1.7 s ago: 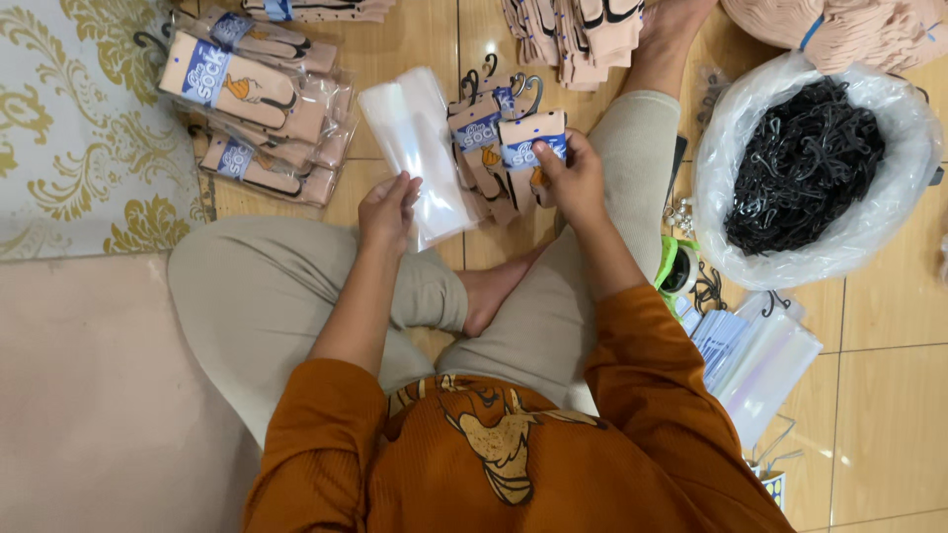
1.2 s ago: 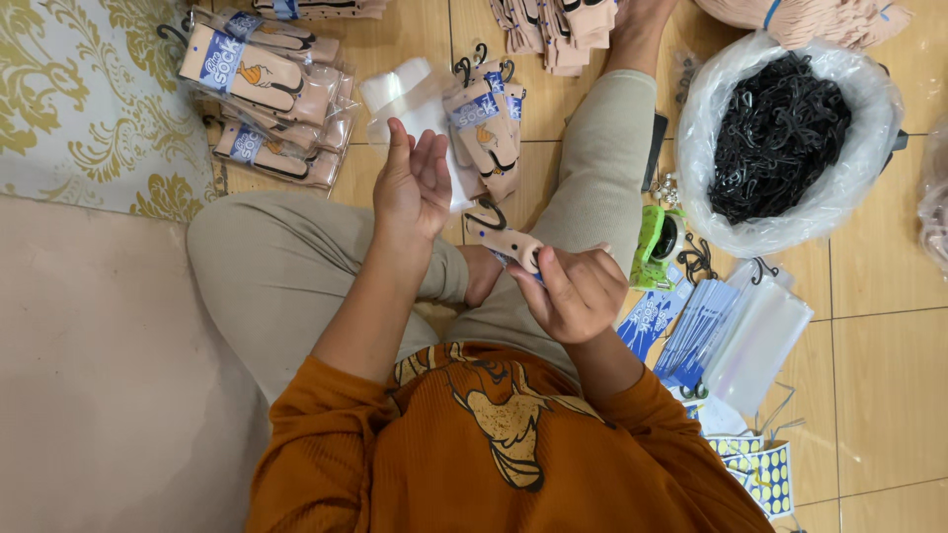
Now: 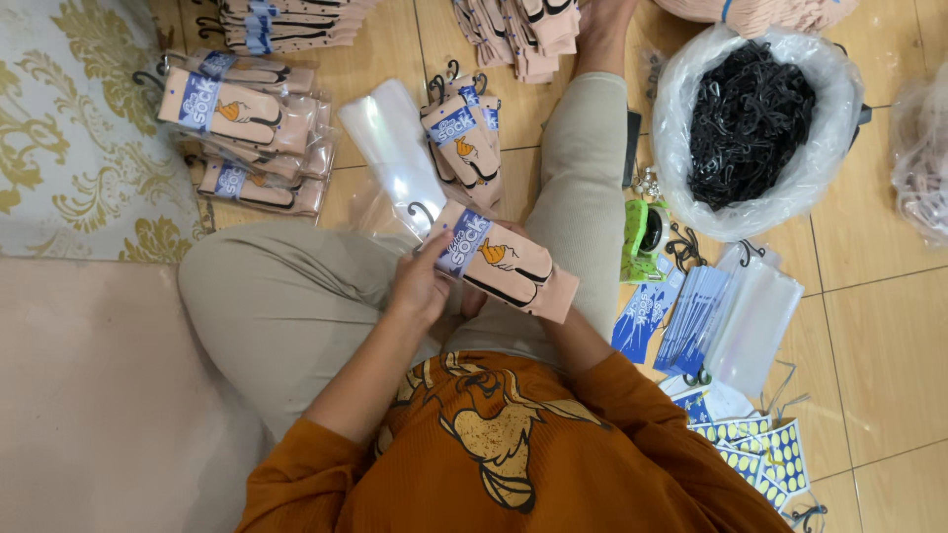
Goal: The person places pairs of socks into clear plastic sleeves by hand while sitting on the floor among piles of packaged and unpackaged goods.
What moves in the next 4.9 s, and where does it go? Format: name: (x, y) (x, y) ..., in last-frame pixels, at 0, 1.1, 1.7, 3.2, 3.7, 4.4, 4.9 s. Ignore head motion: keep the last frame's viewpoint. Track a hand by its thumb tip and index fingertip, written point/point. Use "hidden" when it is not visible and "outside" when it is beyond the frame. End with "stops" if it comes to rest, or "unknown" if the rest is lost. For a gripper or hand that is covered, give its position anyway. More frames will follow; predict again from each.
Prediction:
peach sock pair with blue label and hook: (496, 261) (544, 325) (538, 237) (587, 265) (582, 265) (234, 59) (234, 59)
peach sock pair with blue label and hook: (462, 145) (462, 145) (462, 145) (462, 145) (462, 145) (476, 140) (514, 247)
clear plastic sleeve: (430, 230) (547, 328) (541, 237) (587, 261) (584, 259) (237, 59) (237, 59)
left hand: (452, 234)/(449, 238) (522, 257)/(521, 254) (478, 184)/(462, 162) (555, 263)/(571, 236) (572, 274)/(594, 233) (394, 178)/(393, 158) (383, 146)/(394, 166)
right hand: (508, 245)/(499, 223) (532, 276)/(542, 267) (661, 268)/(647, 284) (667, 279)/(659, 284) (581, 258)/(598, 200) (465, 133)/(487, 128) (516, 238)/(534, 192)

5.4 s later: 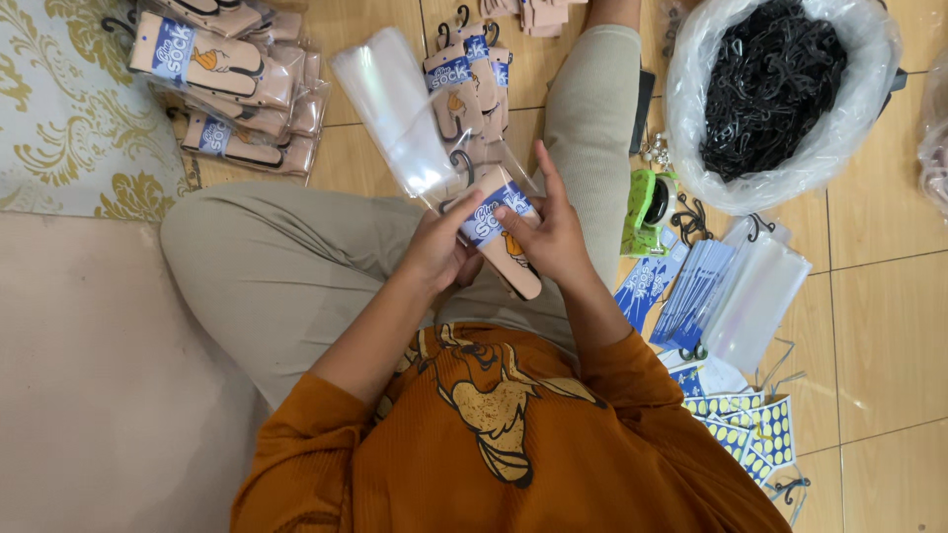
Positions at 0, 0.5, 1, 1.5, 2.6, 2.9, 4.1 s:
peach sock pair with blue label and hook: (501, 230) (527, 223) (564, 284) (529, 223) (614, 265) (603, 289) (221, 52)
clear plastic sleeve: (467, 163) (507, 204) (564, 283) (535, 221) (614, 258) (603, 283) (225, 54)
left hand: (480, 190)/(480, 205) (498, 199)/(519, 207) (563, 258)/(556, 256) (473, 146)/(472, 145) (581, 232)/(603, 196) (558, 257)/(584, 245) (366, 121)/(360, 94)
right hand: (498, 213)/(545, 144) (523, 211)/(556, 161) (575, 223)/(577, 202) (602, 254)/(604, 256) (667, 202)/(683, 204) (665, 251)/(666, 251) (483, 58)/(498, 65)

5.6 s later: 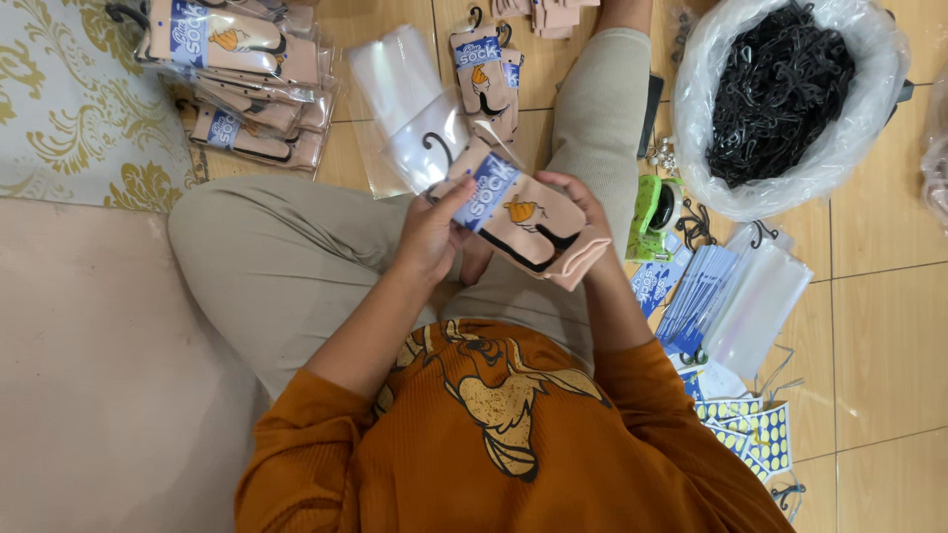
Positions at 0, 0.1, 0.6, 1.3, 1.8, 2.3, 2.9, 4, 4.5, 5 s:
peach sock pair with blue label and hook: (521, 215) (547, 230) (559, 236) (568, 259) (546, 228) (601, 252) (606, 279) (243, 25) outside outside
peach sock pair with blue label and hook: (480, 71) (480, 71) (480, 71) (480, 71) (480, 71) (480, 71) (480, 71) (480, 71) (490, 57) (513, 205)
clear plastic sleeve: (444, 155) (514, 178) (530, 207) (564, 259) (548, 230) (602, 219) (600, 270) (248, 29) outside outside
clear plastic sleeve: hidden hidden hidden hidden hidden hidden hidden (411, 73) (414, 98) (452, 171)
left hand: (476, 180)/(470, 186) (514, 200)/(514, 205) (499, 199)/(530, 203) (575, 253)/(565, 243) (505, 153)/(505, 158) (621, 227)/(598, 220) (584, 239)/(613, 194) (423, 120)/(374, 46) (403, 112)/(397, 77) (477, 185)/(467, 161)
right hand: (544, 205)/(548, 166) (532, 197)/(550, 150) (541, 206)/(576, 145) (563, 208)/(575, 186) (600, 240)/(604, 240) (640, 187)/(634, 198) (649, 210)/(654, 210) (505, 113)/(509, 92) (491, 40)/(497, 40) (505, 189)/(512, 178)

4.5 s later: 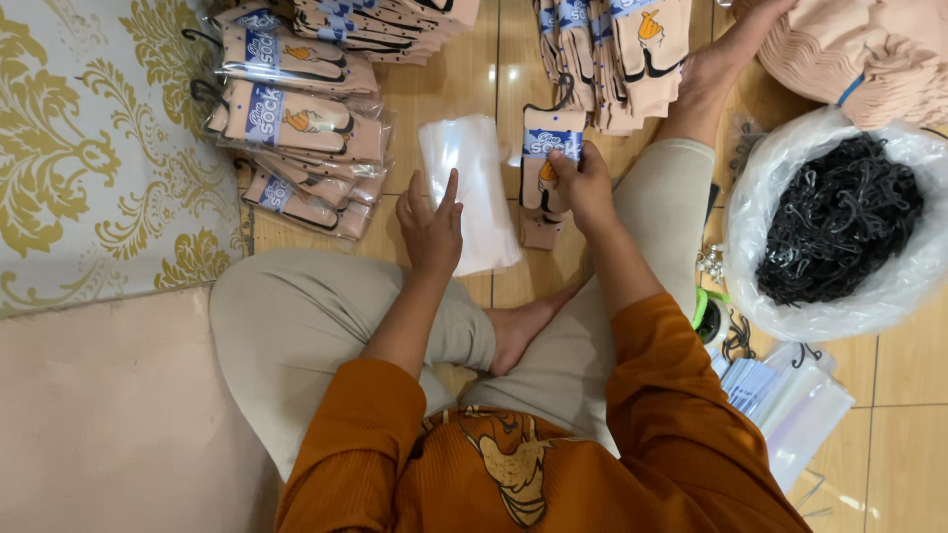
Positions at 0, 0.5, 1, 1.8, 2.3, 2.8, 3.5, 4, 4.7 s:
peach sock pair with blue label and hook: (551, 166) (557, 327) (560, 398) (573, 347) (602, 392) (603, 433) (674, 449) (697, 414) (649, 426)
clear plastic sleeve: (468, 192) (497, 274) (505, 282) (558, 320) (600, 404) (604, 437) (669, 417) (701, 409) (651, 421)
left hand: (455, 203)/(454, 172) (521, 293)/(512, 261) (473, 250)/(482, 268) (568, 326)/(563, 327) (582, 342)/(575, 335) (596, 342)/(595, 332) (659, 412)/(652, 380) (633, 377)/(669, 390) (593, 392)/(632, 361)
right hand: (555, 151)/(560, 149) (554, 322)/(563, 311) (563, 389)/(603, 364) (561, 319)/(603, 281) (679, 424)/(660, 415) (601, 352)/(618, 355) (712, 393)/(708, 375) (703, 324)/(711, 342) (707, 376)/(709, 377)

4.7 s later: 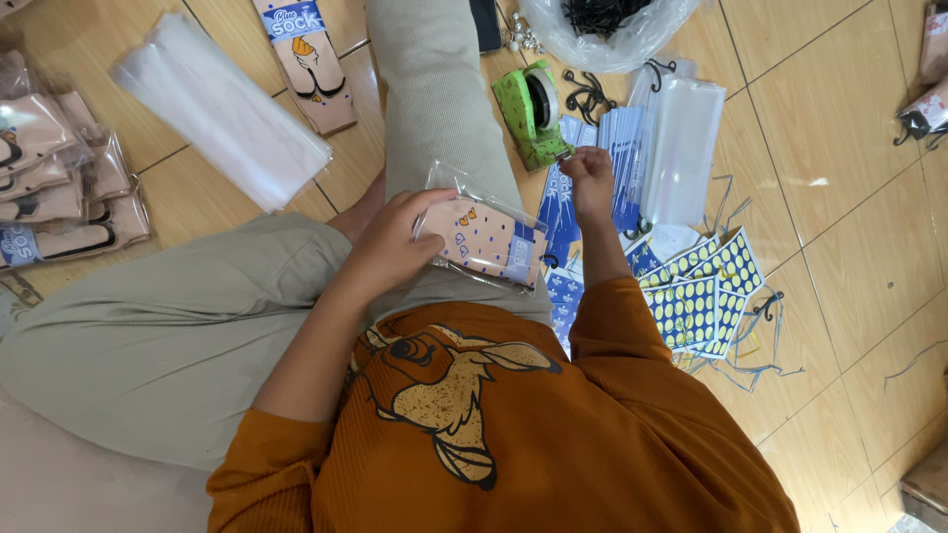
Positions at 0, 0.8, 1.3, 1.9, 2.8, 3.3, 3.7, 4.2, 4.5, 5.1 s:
peach sock pair with blue label and hook: (481, 240) outside outside stops
peach sock pair with blue label and hook: (307, 59) (307, 59) (274, 45) (322, 254) (377, 229) (389, 227) (404, 212) (406, 196) (382, 213) (409, 224)
clear plastic sleeve: (478, 234) outside outside stops
clear plastic sleeve: hidden (147, 105) (169, 103) (153, 154) (293, 174) (301, 185) (257, 174) (235, 174) (286, 170) (429, 244)
left hand: (436, 241)/(456, 189) (163, 167)/(112, 130) (172, 147)/(115, 134) (89, 177)/(146, 188) (306, 190)/(312, 199) (333, 196)/(321, 194) (304, 202)/(299, 189) (294, 199)/(286, 184) (328, 206)/(333, 195) (375, 191)/(391, 195)
right hand: (569, 158)/(573, 157) (323, 71)/(326, 52) (262, 24)/outside (329, 249)/(327, 207) (361, 218)/(362, 128) (376, 212)/(383, 129) (421, 165)/(403, 154) (436, 184)/(441, 168) (370, 203)/(399, 172) (450, 269)/(417, 251)

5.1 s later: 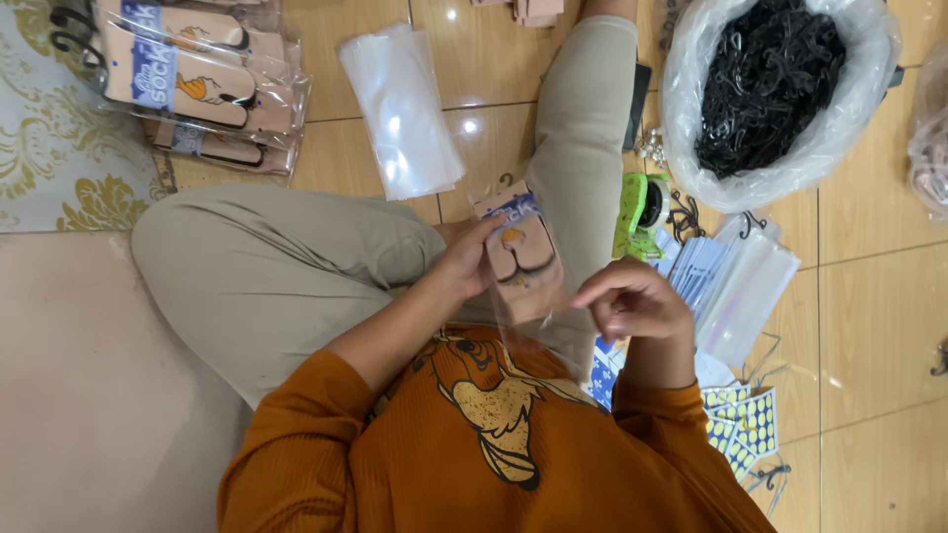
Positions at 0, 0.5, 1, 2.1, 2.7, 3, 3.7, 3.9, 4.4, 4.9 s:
peach sock pair with blue label and hook: (521, 255) (548, 304) (584, 263) (608, 279) (582, 259) (582, 260) (148, 54) (207, 102) stops
clear plastic sleeve: (530, 278) (551, 307) (585, 241) (606, 268) (583, 251) (586, 253) (157, 57) (212, 103) stops
bunch of labelled peach socks with hooks: (536, 10) (536, 10) (536, 10) (536, 10) (536, 10) (536, 10) (536, 10) outside (549, 70) (540, 41)
left hand: (510, 215)/(517, 225) (529, 211)/(527, 217) (604, 292)/(597, 238) (604, 248)/(581, 220) (563, 242)/(590, 219) (569, 266)/(593, 217) (299, 69)/(281, 26) (434, 30)/outside (499, 35)/(475, 19) (367, 135)/(364, 116)
right hand: (584, 305)/(559, 279) (539, 248)/(556, 231) (715, 263)/(684, 276) (661, 215)/(669, 239) (653, 261)/(652, 266) (584, 253)/(618, 189) outside outside (564, 29)/outside outside

